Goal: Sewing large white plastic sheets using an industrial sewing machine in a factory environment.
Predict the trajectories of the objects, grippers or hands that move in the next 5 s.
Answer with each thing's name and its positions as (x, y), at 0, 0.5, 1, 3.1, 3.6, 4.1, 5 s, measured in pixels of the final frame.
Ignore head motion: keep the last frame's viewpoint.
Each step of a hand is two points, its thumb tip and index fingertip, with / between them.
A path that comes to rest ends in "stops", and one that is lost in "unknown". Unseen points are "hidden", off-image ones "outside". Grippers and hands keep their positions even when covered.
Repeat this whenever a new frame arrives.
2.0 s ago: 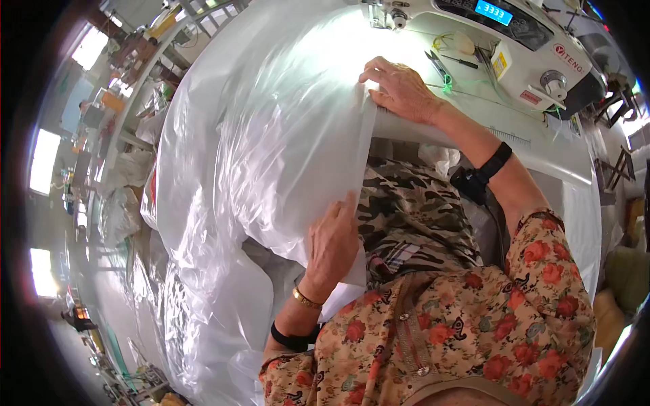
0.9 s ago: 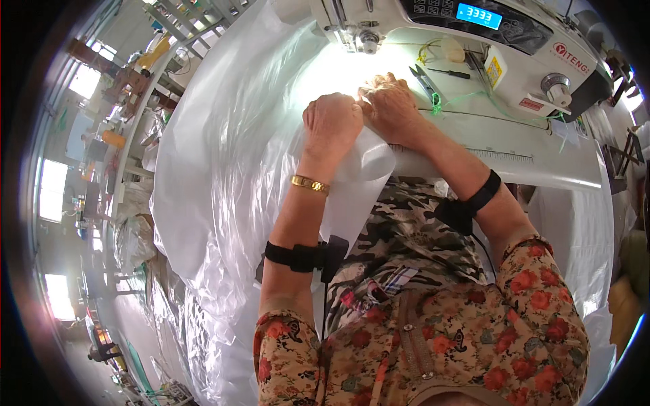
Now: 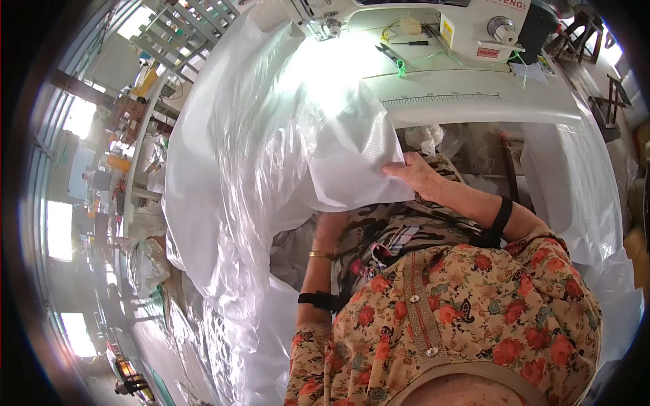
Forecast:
large translucent white plastic bag sheet: (269, 152) (254, 164) (258, 155) (281, 162) (277, 166) (272, 171) (260, 177)
left hand: (346, 205)/(346, 188) (262, 225)/(252, 221) (279, 155)/(273, 149) (363, 190)/(359, 192) (364, 187)/(364, 181) (363, 183)/(357, 190) (343, 201)/(342, 197)
right hand: (384, 165)/(381, 164) (356, 193)/(350, 190) (369, 199)/(368, 197) (383, 229)/(388, 222) (375, 197)/(373, 198) (366, 219)/(364, 214) (368, 151)/(359, 145)

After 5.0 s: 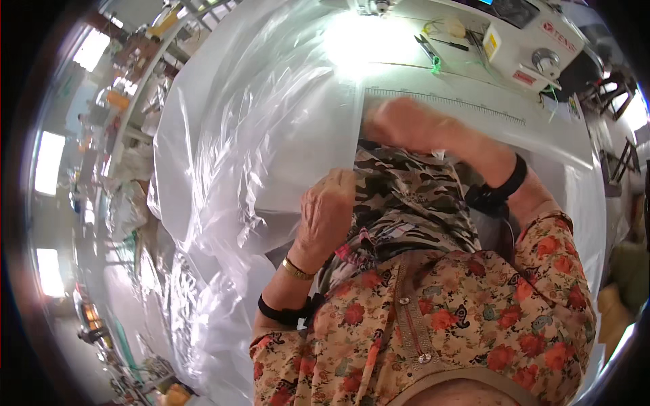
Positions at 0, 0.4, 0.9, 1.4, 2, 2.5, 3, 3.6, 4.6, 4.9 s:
large translucent white plastic bag sheet: (259, 142) (260, 142) (275, 104) (267, 94) (260, 109) (263, 76) (250, 87) stops
left hand: (346, 188)/(346, 183) (349, 189)/(352, 178) (350, 175)/(355, 165) (360, 104)/(358, 108) (406, 123)/(404, 94) (229, 133)/(223, 127) (365, 103)/(366, 92) (358, 85)/(351, 85) (356, 51)/(348, 52) (360, 55)/(352, 54)
right hand: (384, 139)/(375, 130) (366, 69)/(362, 67) (364, 67)/(366, 58) (369, 66)/(373, 57) (373, 51)/(377, 46) (387, 82)/(392, 79) (379, 79)/(387, 80) (379, 66)/(389, 75) (374, 84)/(370, 71) (373, 87)/(366, 74)

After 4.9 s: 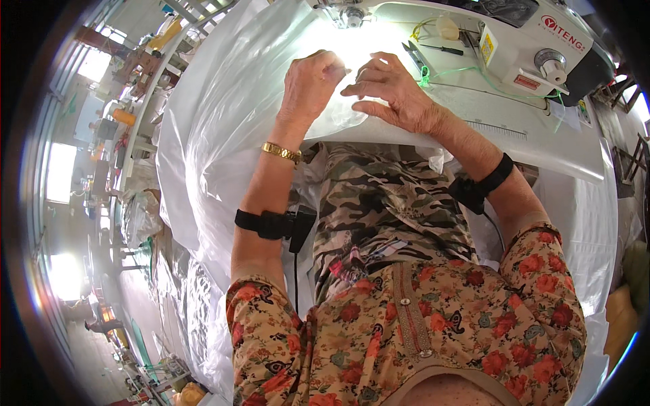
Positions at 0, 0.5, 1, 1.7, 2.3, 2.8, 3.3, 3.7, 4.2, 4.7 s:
large translucent white plastic bag sheet: (234, 117) (233, 121) (238, 124) (243, 120) (236, 124) (236, 131) (233, 131) (237, 122) (239, 125) (246, 107)
left hand: (343, 71)/(335, 71) (349, 94)/(342, 91) (368, 119)/(364, 116) (366, 119)/(363, 106) (374, 127)/(375, 114) (374, 129)/(373, 119) (371, 132)/(373, 122) (369, 133)/(369, 125) (363, 129)/(367, 119) (362, 129)/(365, 121)
right hand: (356, 108)/(348, 94) (359, 98)/(358, 87) (383, 111)/(388, 94) (380, 108)/(387, 105) (383, 110)/(389, 102) (389, 113)/(388, 108) (384, 117)/(378, 106) (384, 116)/(378, 108) (381, 116)/(385, 111) (379, 119)/(379, 114)

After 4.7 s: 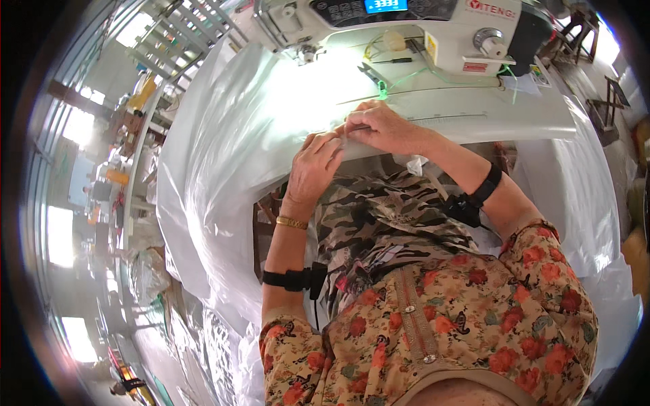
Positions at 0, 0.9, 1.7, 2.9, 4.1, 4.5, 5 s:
large translucent white plastic bag sheet: (229, 147) (230, 140) (209, 160) (217, 161) (229, 106) (229, 100) (226, 100)
left hand: (339, 149)/(340, 141) (328, 143)/(329, 141) (309, 104)/(306, 100) (312, 96)/(309, 93) (313, 113)/(310, 110) stops
right hand: (352, 136)/(351, 132) (326, 116)/(327, 102) (329, 107)/(328, 102) (324, 90)/(332, 91) (324, 110)/(324, 104) stops

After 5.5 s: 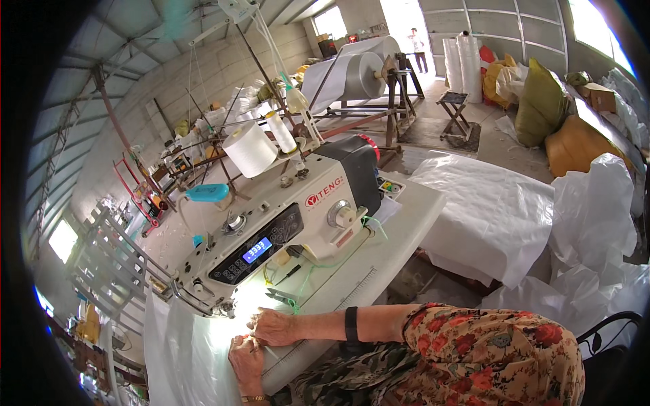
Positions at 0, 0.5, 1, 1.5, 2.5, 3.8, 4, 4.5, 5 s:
large translucent white plastic bag sheet: (190, 357) (191, 359) (189, 360) (200, 396) (205, 403) (198, 391) (196, 386) outside outside
green-handled thread snips: (282, 297) (282, 297) (282, 297) (282, 297) (282, 297) (275, 299) (274, 299) (264, 324) (254, 318)
left hand: (256, 344)/(253, 343) (256, 344)/(254, 344) (256, 344)/(253, 343) (244, 348)/(238, 342) (232, 335)/(234, 340) (224, 349)/(221, 351) (222, 353)/(220, 353) (228, 343)/(225, 343) (229, 345)/(225, 344)
right hand: (262, 341)/(259, 334) (262, 343)/(260, 334) (264, 342)/(262, 335) (263, 329)/(263, 325) (264, 332)/(266, 325) (283, 308)/(278, 300) (282, 307)/(282, 303) (275, 323)/(277, 316) (271, 317)/(271, 319)

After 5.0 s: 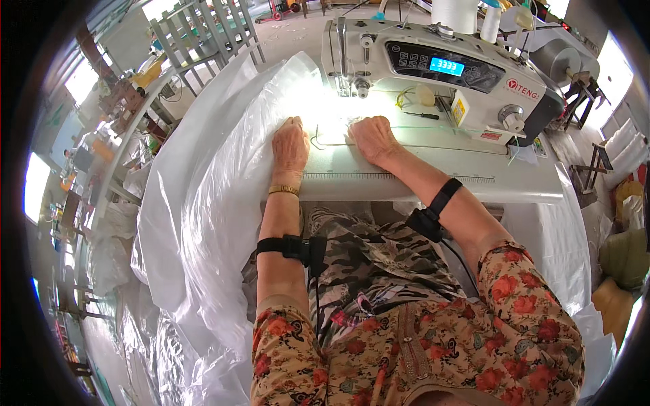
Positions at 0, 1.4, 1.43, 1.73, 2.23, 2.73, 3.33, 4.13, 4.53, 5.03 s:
large translucent white plastic bag sheet: (223, 188) (330, 219) (329, 212) (316, 207) (313, 216) (303, 210) (302, 211) (296, 207) (294, 211) hidden
green-handled thread snips: (352, 124) (415, 137) stops
white woven plastic sheet: (548, 239) (548, 239) (548, 239) (548, 239) (548, 239) (548, 239) (554, 253) (547, 258) (545, 259) (540, 255)
left hand: (301, 131)/(298, 127) (234, 191)/(198, 165) (234, 190)/(199, 169) (158, 244)/(140, 233) (278, 149)/(269, 126) (306, 155)/(291, 136) (302, 153)/(288, 135) (294, 150)/(284, 133) (291, 149)/(280, 133) unknown
right hand: (365, 137)/(363, 138) (443, 233)/(444, 203) (442, 241)/(447, 208) (479, 204)/(486, 184) (411, 165)/(400, 172) (510, 265)/(521, 255) (533, 277)/(534, 272) (549, 264)/(551, 266) (575, 253)/(572, 260) (575, 254)/(577, 258)

